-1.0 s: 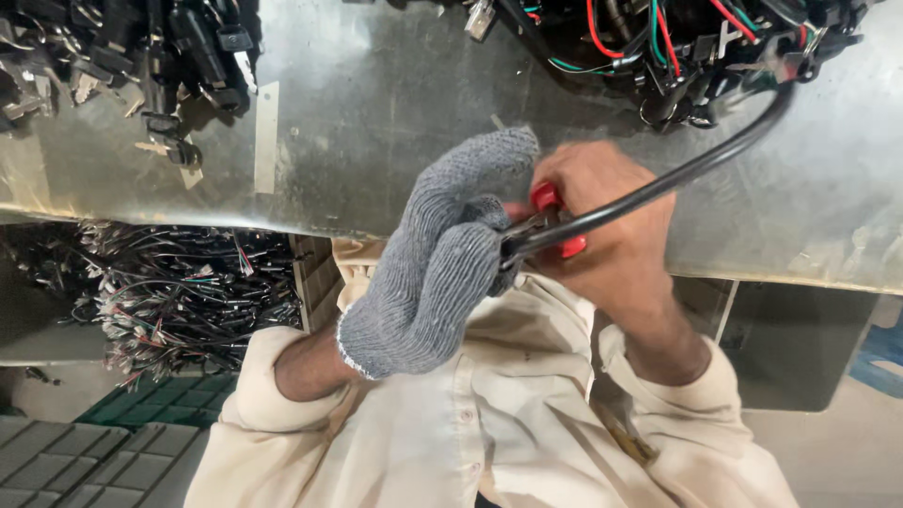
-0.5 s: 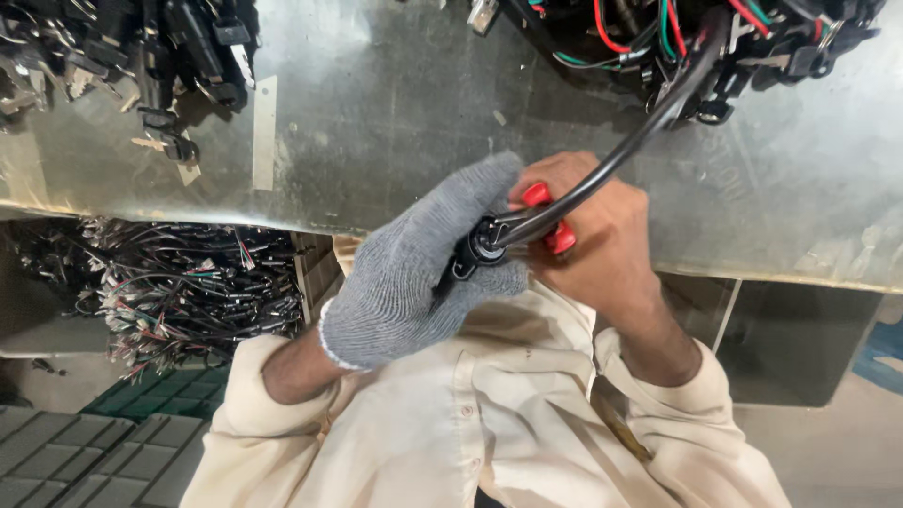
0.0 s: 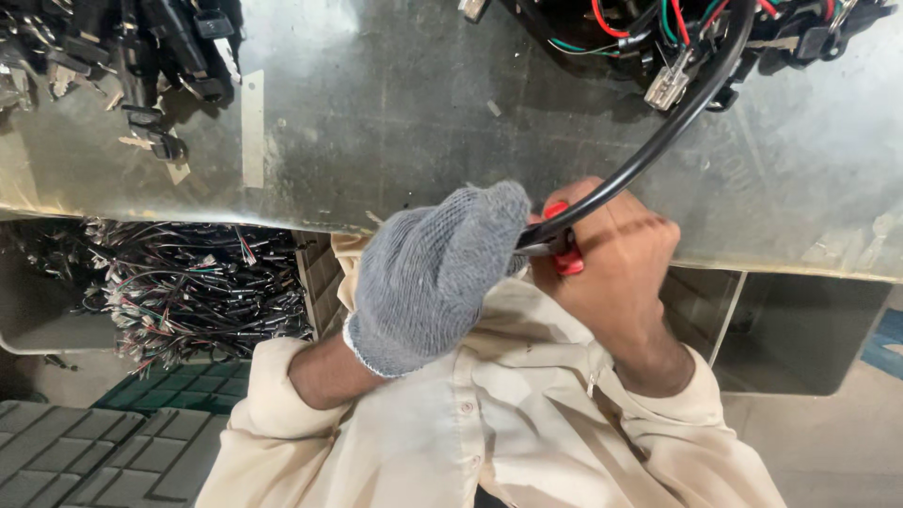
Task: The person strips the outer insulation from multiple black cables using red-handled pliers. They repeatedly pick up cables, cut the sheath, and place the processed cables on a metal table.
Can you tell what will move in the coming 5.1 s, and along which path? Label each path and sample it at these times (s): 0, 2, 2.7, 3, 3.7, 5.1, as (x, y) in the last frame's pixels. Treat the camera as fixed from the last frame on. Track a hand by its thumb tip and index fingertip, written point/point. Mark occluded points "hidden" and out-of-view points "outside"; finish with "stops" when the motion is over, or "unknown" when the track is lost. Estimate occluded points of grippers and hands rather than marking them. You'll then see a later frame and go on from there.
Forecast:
red-handled pliers: (560, 240) (556, 138) stops
black cable with ignition switch: hidden hidden (764, 207) (762, 226) (644, 207) (381, 218)
left hand: (493, 255)/(506, 193) (424, 134)/(352, 32) (623, 269)/(607, 182) (559, 273)/(585, 244) (600, 251)/(612, 244) (517, 235)/(470, 149)
right hand: (535, 224)/(557, 215) outside outside/(816, 204) (870, 221)/(801, 212) (683, 220)/(628, 193) (541, 216)/(542, 180)

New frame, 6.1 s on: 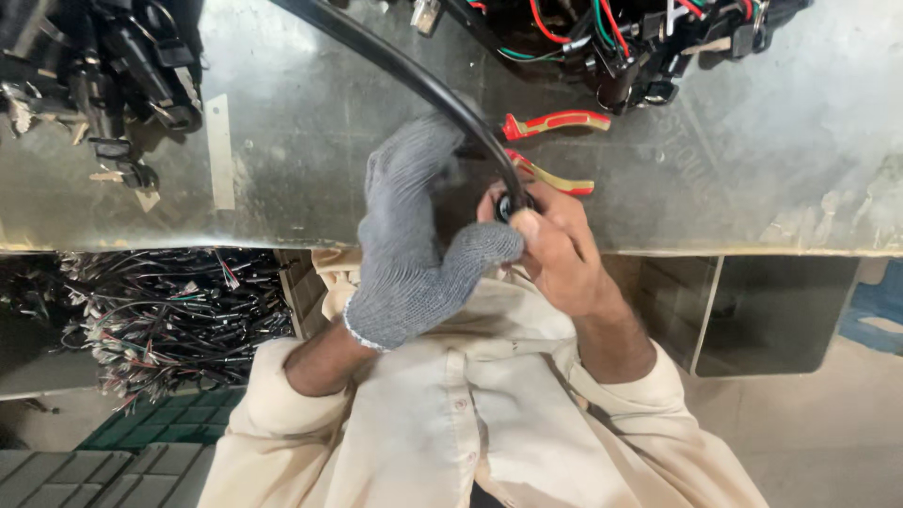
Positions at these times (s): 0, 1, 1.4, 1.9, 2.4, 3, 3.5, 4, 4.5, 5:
red-handled pliers: (519, 141) (519, 141) (508, 148) (534, 207) (523, 214) (529, 228) (513, 248) (516, 202) (519, 150) (519, 150)
black cable with ignition switch: (459, 113) (459, 104) (498, 113) (558, 182) (553, 188) (557, 165) (568, 159) (584, 214) (66, 160) hidden
left hand: (516, 234)/(489, 161) (489, 210)/(506, 166) (456, 232)/(466, 175) (515, 283)/(487, 193) (498, 284)/(478, 158) (476, 259)/(463, 191) (472, 229)/(481, 165) (500, 313)/(510, 200) (210, 155)/(136, 100) (486, 208)/(468, 125)
right hand: (527, 222)/(491, 214) (507, 231)/(510, 186) (485, 182)/(528, 121) (523, 217)/(524, 167) (479, 205)/(529, 194) (495, 205)/(523, 192) (480, 243)/(501, 211) (462, 221)/(503, 206) (513, 179)/(560, 111) unknown

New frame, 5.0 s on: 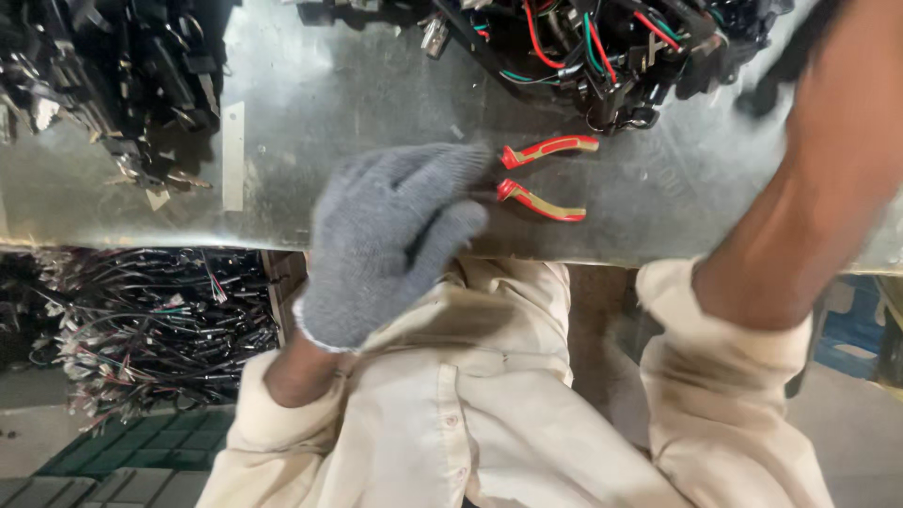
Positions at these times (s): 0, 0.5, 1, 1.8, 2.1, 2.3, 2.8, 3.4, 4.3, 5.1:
red-handled pliers: (511, 174) (511, 174) (511, 174) (511, 174) (511, 174) (511, 174) (511, 174) (511, 174) (511, 174) (536, 180)
black cable with ignition switch: hidden (554, 236) (435, 186) (663, 346) (491, 98) (431, 134) (356, 211) (417, 148) (426, 199) (494, 111)
left hand: (486, 217)/(472, 139) (525, 237)/(533, 207) (456, 226)/(474, 206) (599, 385)/(592, 364) (468, 169)/(495, 164) (464, 173)/(472, 126) (481, 239)/(442, 160) (491, 228)/(460, 145) (509, 286)/(522, 263) (443, 233)/(445, 166)

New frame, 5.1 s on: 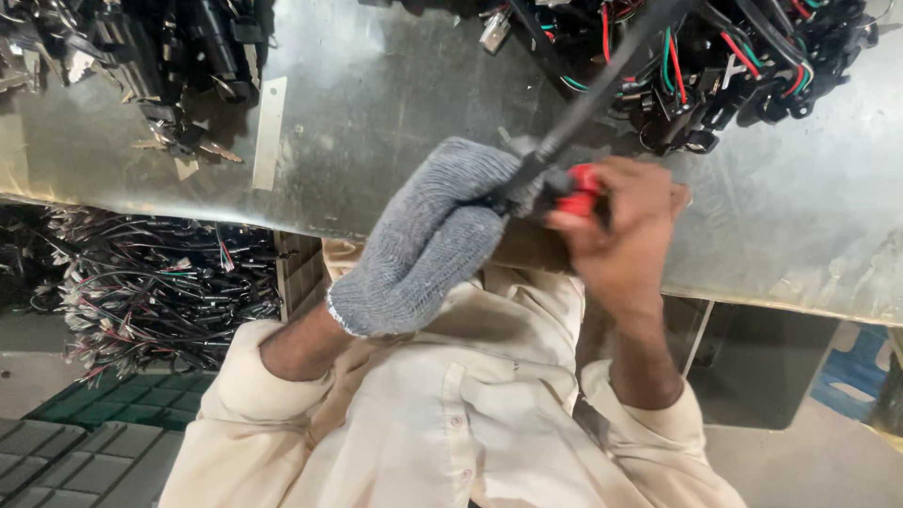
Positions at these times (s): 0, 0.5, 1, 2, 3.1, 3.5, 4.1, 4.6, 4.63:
red-handled pliers: (576, 192) (567, 237) (558, 236) (555, 278) (585, 191) stops
black cable with ignition switch: (567, 127) (624, 223) (609, 199) (642, 218) (185, 8) (201, 32) stops
black cable with ignition switch: hidden hidden hidden hidden hidden hidden (805, 276) (547, 344) (590, 358)
left hand: (482, 240)/(494, 171) (509, 275)/(515, 183) (532, 279)/(531, 183) (513, 268)/(552, 205) (216, 78)/(137, 28) (528, 222)/(525, 121) (668, 300)/(689, 186) (555, 241)/(575, 213) (536, 235)/(552, 192)
right hand: (559, 216)/(587, 186) (524, 222)/(561, 210) (533, 238)/(543, 209) (522, 266)/(551, 243) (771, 62)/(774, 43) unknown

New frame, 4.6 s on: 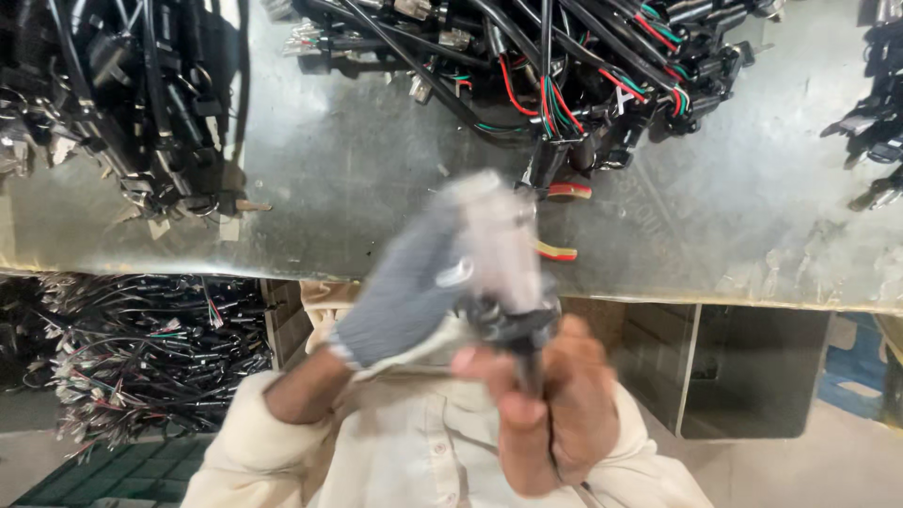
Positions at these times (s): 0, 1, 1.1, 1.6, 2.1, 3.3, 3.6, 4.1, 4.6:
red-handled pliers: (547, 222) (547, 222) (547, 222) (547, 222) (547, 222) (547, 222) (547, 222) (521, 204) (516, 266)
black cable with ignition switch: (525, 360) (622, 378) (588, 320) (373, 259) (373, 251) (354, 265) (417, 176) (423, 152) (520, 225)
black cable with ignition switch: (547, 113) (547, 113) (547, 113) (547, 113) (547, 113) (547, 113) (547, 113) (566, 124) (559, 135)
left hand: (470, 255)/(480, 216) (547, 399)/(556, 371) (496, 348)/(520, 336) (466, 267)/(456, 233) (476, 285)/(454, 203) (470, 315)/(476, 293) (465, 258)/(477, 223) (400, 253)/(416, 223) (410, 303)/(439, 265)
right hand: (483, 384)/(462, 360) (840, 410)/(829, 369) (807, 301)/(797, 242) (490, 280)/(490, 233) (498, 272)/(494, 238) (476, 311)/(434, 270) (491, 270)/(484, 225) (505, 230)/(540, 178) (485, 274)/(481, 243)

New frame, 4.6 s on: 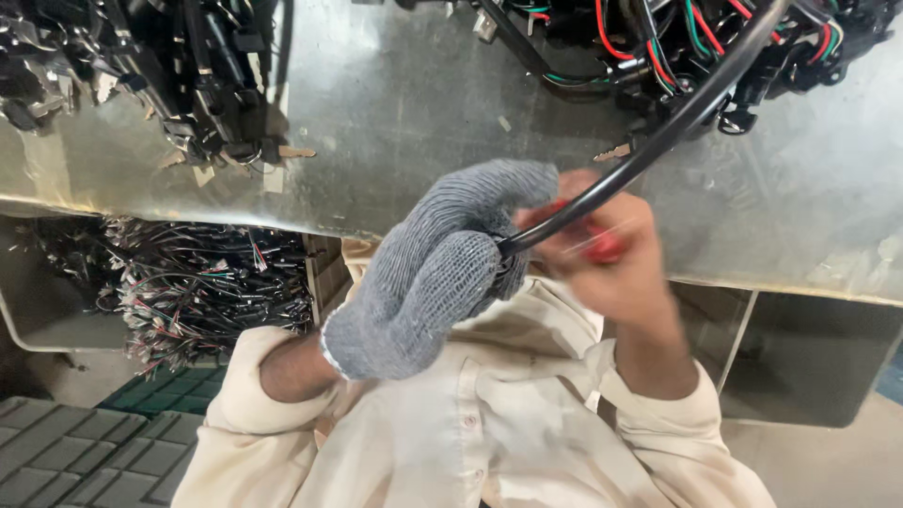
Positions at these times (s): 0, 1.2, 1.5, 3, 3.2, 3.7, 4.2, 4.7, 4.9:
red-handled pliers: (581, 237) (557, 263) (550, 243) (518, 244) (515, 254) (521, 243) (533, 253) (541, 269) (536, 270)
black cable with ignition switch: (600, 192) (595, 232) (587, 216) (549, 177) (547, 179) (573, 200) (584, 193) (615, 258) (623, 283)
left hand: (463, 275)/(497, 233) (515, 333)/(514, 194) (515, 333)/(503, 199) (433, 252)/(453, 194) (450, 255)/(460, 203) (457, 269)/(473, 207) (464, 274)/(483, 210) (530, 361)/(542, 242) (520, 364)/(546, 249)
right hand: (542, 242)/(540, 207) (516, 254)/(528, 231) (510, 234)/(540, 225) (495, 241)/(517, 219) (486, 256)/(505, 226) (509, 246)/(509, 214) (511, 243)/(525, 221) (469, 230)/(518, 243) (469, 260)/(523, 255)

